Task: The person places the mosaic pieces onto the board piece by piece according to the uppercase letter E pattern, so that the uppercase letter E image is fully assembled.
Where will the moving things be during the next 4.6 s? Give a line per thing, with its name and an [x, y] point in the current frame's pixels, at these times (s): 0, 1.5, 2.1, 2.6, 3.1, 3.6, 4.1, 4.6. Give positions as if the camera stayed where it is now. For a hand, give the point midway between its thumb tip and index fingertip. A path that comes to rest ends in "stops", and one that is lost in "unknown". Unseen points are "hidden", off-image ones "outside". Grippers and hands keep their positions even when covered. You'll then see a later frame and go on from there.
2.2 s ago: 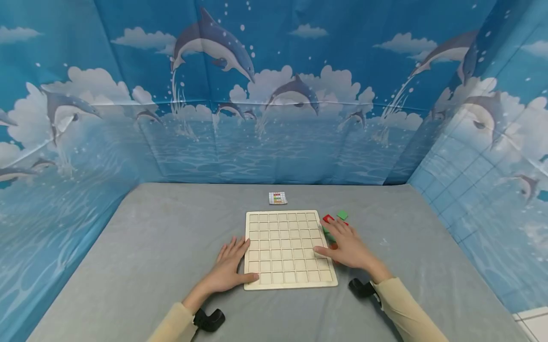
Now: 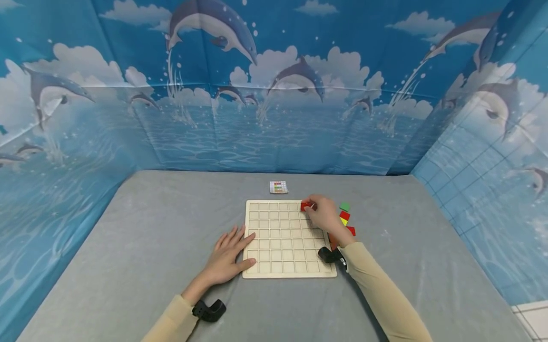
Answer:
red square tile: [306, 206] [274, 214] stops
right hand: [312, 206] [282, 213] [283, 217] [292, 220] [334, 214] [349, 218] [352, 219] [354, 219]

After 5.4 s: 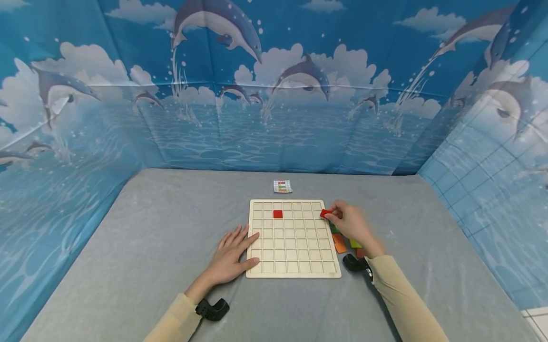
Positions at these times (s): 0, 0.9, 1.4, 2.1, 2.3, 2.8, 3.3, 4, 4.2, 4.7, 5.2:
red square tile: [326, 213] [289, 212] stops
red square tile: [355, 232] [355, 232] [355, 232] [355, 232] [355, 232] [355, 232] [356, 232] [359, 233] [361, 231] [335, 220] [303, 215]
right hand: [335, 216] [298, 210] [298, 213] [306, 223] [322, 223] [360, 232] [362, 236] [368, 236] [368, 233] [344, 221] [314, 214]

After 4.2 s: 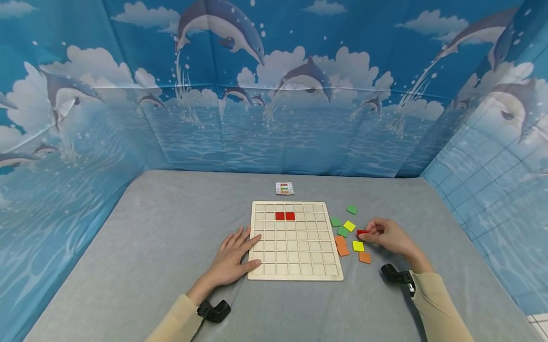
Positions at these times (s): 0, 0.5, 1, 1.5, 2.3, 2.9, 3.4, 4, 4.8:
red square tile: [363, 233] [337, 222] [305, 217] [300, 215] stops
right hand: [371, 235] [347, 223] [316, 216] [311, 214] [313, 223] [344, 220] [356, 223] [359, 227] [360, 227]

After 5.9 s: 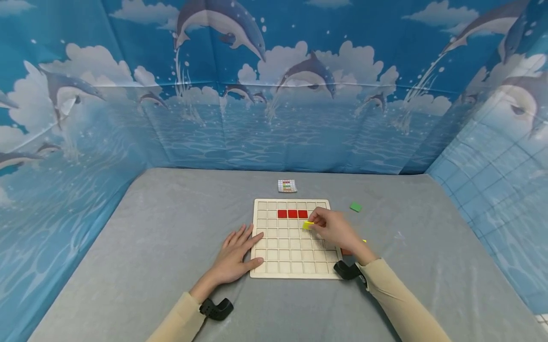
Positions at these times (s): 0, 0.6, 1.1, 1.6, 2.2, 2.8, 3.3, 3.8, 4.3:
yellow square tile: [307, 226] [284, 225] stops
right hand: [318, 226] [294, 223] [292, 222] [292, 220] [292, 223] [299, 229] [330, 222] [341, 219] [345, 220]

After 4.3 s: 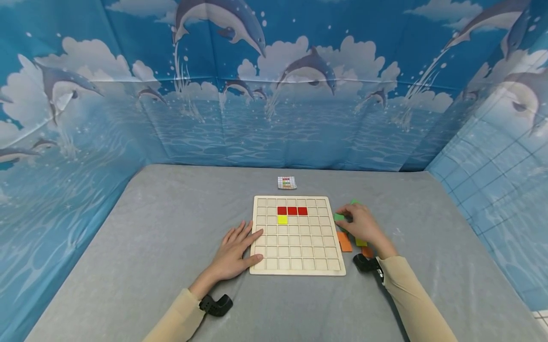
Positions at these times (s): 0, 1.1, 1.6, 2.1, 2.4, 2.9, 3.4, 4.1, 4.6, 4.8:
green square tile: [339, 218] [336, 213] [309, 218] [286, 228] stops
right hand: [345, 218] [344, 215] [318, 220] [297, 229] [293, 230] [293, 228] [293, 232] [319, 228] [344, 226] [347, 226]

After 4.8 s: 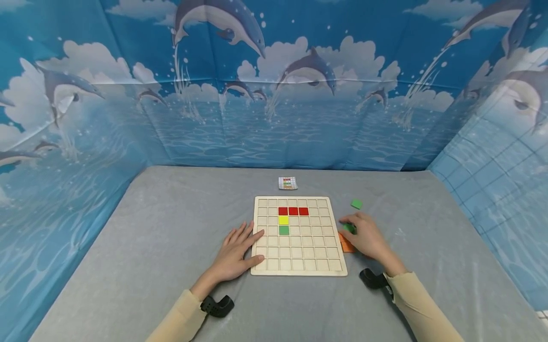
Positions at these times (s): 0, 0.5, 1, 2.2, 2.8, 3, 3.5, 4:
green square tile: [348, 228] [350, 228] [349, 228] [328, 229] [298, 230] stops
right hand: [348, 226] [356, 228] [356, 230] [333, 230] [306, 229] [303, 228] [303, 230] [307, 233]

